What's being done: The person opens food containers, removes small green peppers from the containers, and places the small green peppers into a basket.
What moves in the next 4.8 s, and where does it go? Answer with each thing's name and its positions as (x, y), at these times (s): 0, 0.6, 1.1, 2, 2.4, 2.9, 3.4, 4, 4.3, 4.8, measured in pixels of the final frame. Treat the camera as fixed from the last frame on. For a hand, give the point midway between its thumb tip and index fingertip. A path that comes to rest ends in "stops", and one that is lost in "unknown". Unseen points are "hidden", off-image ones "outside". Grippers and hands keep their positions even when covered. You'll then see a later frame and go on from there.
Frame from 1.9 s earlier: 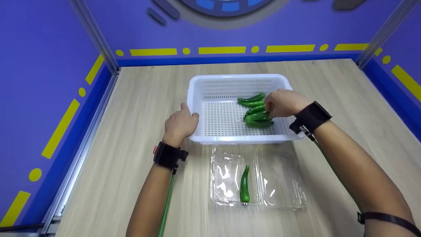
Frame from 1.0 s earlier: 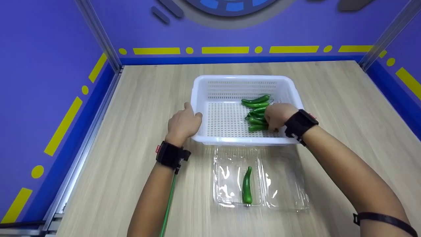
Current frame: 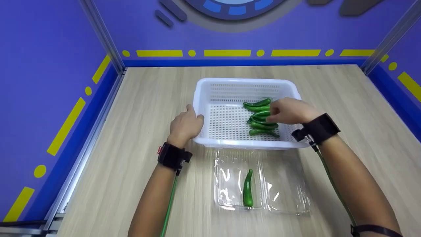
small green pepper: (248, 190) (248, 190) (248, 190) (248, 190) (246, 191) (242, 192) (236, 190) (235, 185) (233, 182) (239, 172)
right hand: (274, 122) (266, 130) (263, 137) (249, 180) (247, 182) (244, 184) (245, 183) (239, 184) (240, 180) (246, 173)

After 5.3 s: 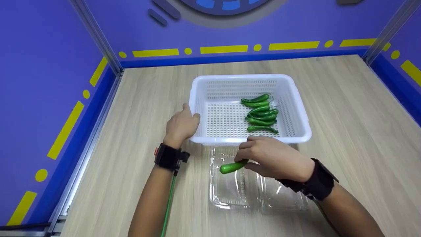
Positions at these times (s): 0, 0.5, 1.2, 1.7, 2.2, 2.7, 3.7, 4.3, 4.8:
small green pepper: (236, 166) (237, 156) (242, 137) (245, 124) (254, 111) (260, 111) (261, 124) (264, 125) (263, 128)
right hand: (242, 168) (244, 158) (249, 139) (251, 127) (262, 117) (269, 117) (272, 128) (279, 127) (275, 129)

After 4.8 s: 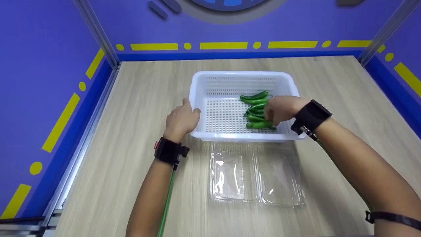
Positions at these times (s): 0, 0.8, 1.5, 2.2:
right hand: (274, 126) (272, 127) (272, 130) (268, 115)

